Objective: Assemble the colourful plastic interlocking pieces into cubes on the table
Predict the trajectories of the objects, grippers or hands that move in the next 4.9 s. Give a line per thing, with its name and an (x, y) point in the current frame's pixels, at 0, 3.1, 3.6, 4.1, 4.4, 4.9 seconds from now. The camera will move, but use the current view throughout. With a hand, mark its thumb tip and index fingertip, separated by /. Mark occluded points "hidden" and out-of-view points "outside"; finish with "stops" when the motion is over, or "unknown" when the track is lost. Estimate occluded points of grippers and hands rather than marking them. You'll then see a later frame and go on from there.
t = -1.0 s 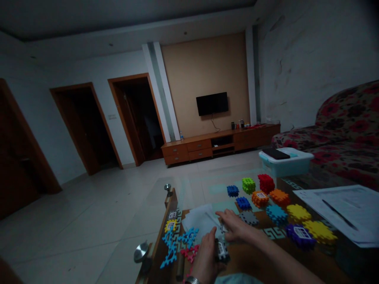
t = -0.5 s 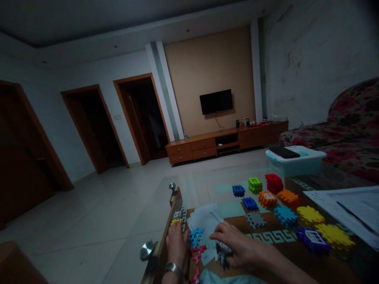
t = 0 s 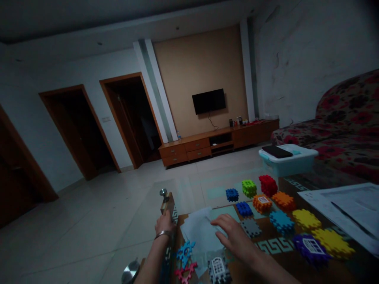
left hand: (177, 217)/(176, 216) (252, 210)/(254, 214) (250, 210)/(252, 213) stops
right hand: (218, 235)/(210, 229) (255, 217)/(251, 218) (257, 226)/(251, 218) (251, 219)/(250, 218) (254, 217)/(249, 213) (253, 215)/(250, 212)

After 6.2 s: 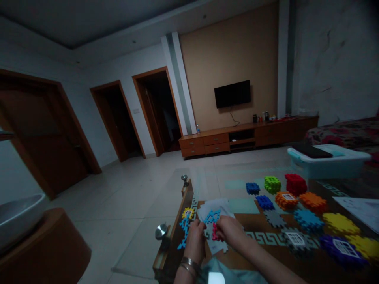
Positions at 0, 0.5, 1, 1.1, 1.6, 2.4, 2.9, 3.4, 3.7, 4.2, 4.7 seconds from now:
light blue triangle piece: (213, 216) (218, 217) (226, 239) (226, 254) (228, 256) (222, 257) (228, 255) (234, 253) stops
light blue triangle piece: (208, 219) (208, 219) (208, 219) (208, 219) (208, 219) (208, 219) (208, 219) (208, 217) (220, 221) (235, 221) (229, 231)
light blue triangle piece: (184, 241) (186, 244) (189, 247) (190, 246) (215, 272) (218, 265) (218, 257) (233, 252) stops
light blue triangle piece: (185, 225) (185, 225) (185, 225) (185, 225) (185, 225) (185, 225) (184, 225) (224, 248) (230, 251) (231, 249) (231, 252)
left hand: (200, 237)/(209, 233) (184, 244)/(187, 241) (182, 246)/(190, 237) (184, 246)/(195, 241) (202, 268)/(210, 267) (186, 228)/(188, 220) (182, 229)/(180, 221) (224, 264)/(230, 245) (228, 268)/(234, 247) (228, 265)/(231, 245) (227, 278)/(224, 236)
right hand: (219, 232)/(216, 232) (225, 224)/(218, 212) (230, 240)/(224, 233) (231, 255)/(223, 247) (231, 244)/(223, 243) (226, 280)/(215, 258) (223, 263)/(216, 256) (222, 220)/(210, 218) (222, 217)/(222, 216) (238, 233)/(233, 219) (232, 237)/(224, 230)

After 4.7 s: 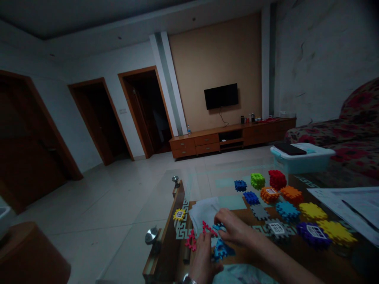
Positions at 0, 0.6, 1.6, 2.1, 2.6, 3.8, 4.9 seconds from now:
pink triangle piece: (207, 230) (207, 230) (207, 230) (208, 231) (208, 232) (210, 246) (222, 195)
pink triangle piece: (191, 241) (191, 241) (191, 241) (191, 241) (191, 241) (208, 249) (221, 196)
light blue triangle piece: (223, 251) (221, 249) (222, 236) (222, 207) (222, 186) stops
light blue triangle piece: (219, 228) (221, 246) (223, 234) (222, 206) (222, 184) stops
light blue triangle piece: (222, 250) (221, 249) (222, 236) (222, 207) (222, 186) stops
light blue triangle piece: (221, 248) (221, 248) (223, 235) (222, 206) (222, 185) stops
left hand: (217, 274)/(214, 234) (216, 266)/(217, 249) (212, 268)/(214, 250) unknown
right hand: (222, 234)/(215, 228) (232, 256)/(225, 248) (232, 245)/(222, 233) unknown

